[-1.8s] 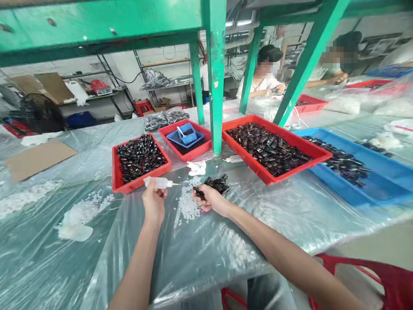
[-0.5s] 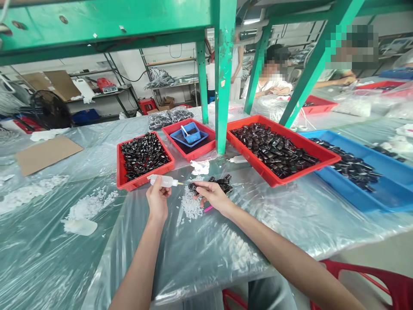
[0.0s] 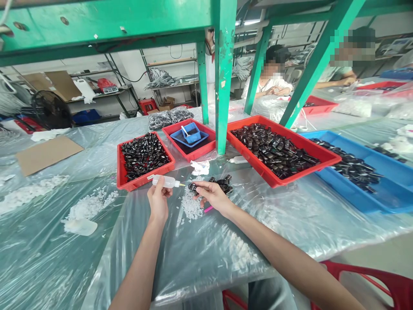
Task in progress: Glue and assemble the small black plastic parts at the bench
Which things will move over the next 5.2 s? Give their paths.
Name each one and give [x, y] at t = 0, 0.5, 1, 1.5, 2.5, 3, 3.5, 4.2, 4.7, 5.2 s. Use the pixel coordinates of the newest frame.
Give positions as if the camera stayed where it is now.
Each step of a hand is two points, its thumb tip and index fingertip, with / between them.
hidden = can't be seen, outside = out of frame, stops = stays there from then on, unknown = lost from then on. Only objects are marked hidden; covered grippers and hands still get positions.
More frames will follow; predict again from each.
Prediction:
small glossy black plastic part: [193, 187] [192, 190] [192, 193] [191, 194] [191, 192] [191, 192] [191, 193] [190, 192] [221, 174] hidden
left hand: [164, 176]/[168, 182] [165, 177]/[169, 183] [168, 178]/[170, 184] [169, 178]/[169, 187] [166, 177]/[168, 185] [169, 179]/[170, 184] [168, 179]/[169, 186] [167, 178]/[169, 183] [155, 176]/[159, 184] [158, 177]/[160, 184]
right hand: [194, 188]/[191, 183] [191, 195]/[188, 188] [193, 197]/[187, 191] [192, 197]/[186, 192] [193, 195]/[190, 190] [194, 195]/[191, 192] [194, 195]/[191, 191] [194, 195]/[191, 192] [219, 177]/[215, 170] [223, 180]/[224, 178]

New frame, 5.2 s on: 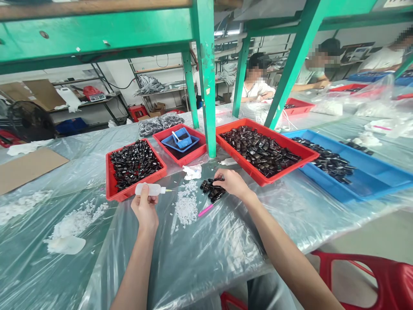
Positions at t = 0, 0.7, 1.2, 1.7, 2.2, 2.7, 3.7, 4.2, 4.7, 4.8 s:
small translucent glue bottle: [150, 189] [151, 190] [156, 189] stops
small glossy black plastic part: [218, 180] [201, 188] [187, 193] stops
left hand: [148, 184]/[151, 192] [149, 184]/[152, 192] [154, 184]/[157, 190] [157, 184]/[160, 191] stops
right hand: [214, 183]/[215, 180] [198, 179]/[196, 189] [186, 197]/[186, 195] [186, 198]/[184, 196] [187, 198]/[184, 195] [187, 198]/[183, 195] [186, 198]/[186, 192] [186, 200]/[187, 193] stops

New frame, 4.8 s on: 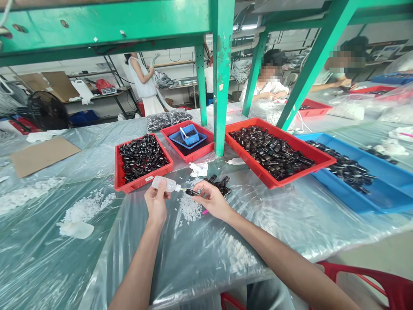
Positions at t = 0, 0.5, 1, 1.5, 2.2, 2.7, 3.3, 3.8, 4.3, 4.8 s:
small translucent glue bottle: [165, 183] [164, 184] [158, 180] [166, 186] [169, 190] [161, 188] [152, 186] stops
small glossy black plastic part: [192, 192] [191, 191] [198, 181] [206, 184] [210, 183] [207, 183] [206, 185] [207, 183] [207, 183] [209, 180]
left hand: [165, 179]/[168, 185] [163, 179]/[166, 185] [158, 178]/[160, 179] [173, 187]/[166, 180] [169, 182]/[160, 174] [197, 192]/[199, 187] [158, 182]/[158, 177] [160, 180]/[154, 174] [169, 184]/[167, 174] [206, 200]/[207, 199]
right hand: [192, 197]/[194, 192] [192, 195]/[194, 190] [203, 180]/[197, 190] [204, 190]/[199, 187] [211, 184]/[204, 182] [206, 182]/[202, 181] [204, 184]/[200, 183] [205, 183]/[201, 181] [205, 183]/[201, 181] [207, 180]/[203, 178]

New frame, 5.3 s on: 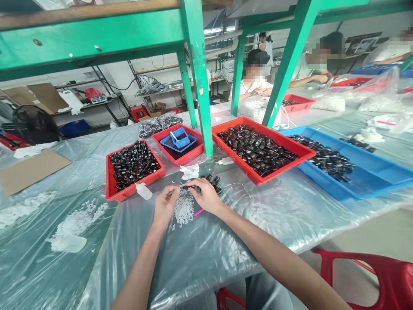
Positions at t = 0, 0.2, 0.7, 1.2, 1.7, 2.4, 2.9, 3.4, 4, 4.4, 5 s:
small glossy black plastic part: [190, 188] [188, 189] [188, 190] [188, 185] [214, 173] hidden hidden hidden hidden hidden hidden
small glossy black plastic parts: hidden hidden hidden hidden hidden [207, 181] [200, 184] [200, 187] [199, 188] [206, 191] [218, 181]
left hand: [180, 189]/[181, 190] [178, 188]/[179, 189] [179, 189]/[180, 190] [182, 189]/[182, 190] [192, 194]/[195, 194] [195, 186]/[196, 189] [193, 184]/[194, 185] [194, 185]/[193, 188] [194, 188]/[193, 187] [198, 191]/[196, 187] [194, 193]/[196, 190]
right hand: [191, 188]/[186, 187] [188, 190]/[183, 189] [189, 190]/[183, 189] [192, 184]/[190, 183] [205, 170]/[207, 172] [208, 183]/[207, 182] [199, 188]/[198, 186] [200, 188]/[197, 185] [199, 191]/[198, 189] [200, 194]/[203, 195] [212, 173]/[213, 177]

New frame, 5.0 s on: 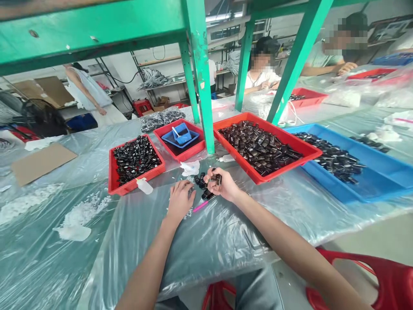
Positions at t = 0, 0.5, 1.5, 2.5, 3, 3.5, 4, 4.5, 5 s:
small glossy black plastic parts: [216, 179] [210, 192] [205, 186] [216, 181] [212, 183] [211, 181] [208, 183] stops
left hand: [193, 190]/[195, 187] [186, 186]/[190, 185] [189, 183]/[189, 184] [190, 188]/[191, 187] [187, 192]/[191, 190] [187, 191]/[191, 191] [185, 188]/[190, 187] [187, 189]/[191, 184] [186, 180]/[184, 179]
right hand: [211, 171]/[212, 175] [208, 196]/[205, 193] [195, 186]/[197, 186] [207, 170]/[212, 179] [207, 185]/[206, 185] [202, 179]/[202, 182] [196, 183]/[199, 187] stops

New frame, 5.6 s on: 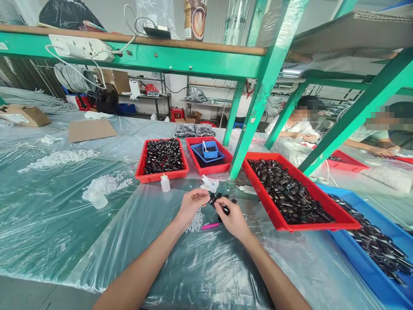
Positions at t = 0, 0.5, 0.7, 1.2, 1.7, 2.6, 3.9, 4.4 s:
left hand: [211, 196]/[209, 194] [211, 196]/[208, 194] [211, 196]/[208, 195] [213, 198]/[211, 194] [211, 199]/[214, 195] [201, 213]/[202, 216] [213, 198]/[212, 202] [213, 199]/[211, 203]

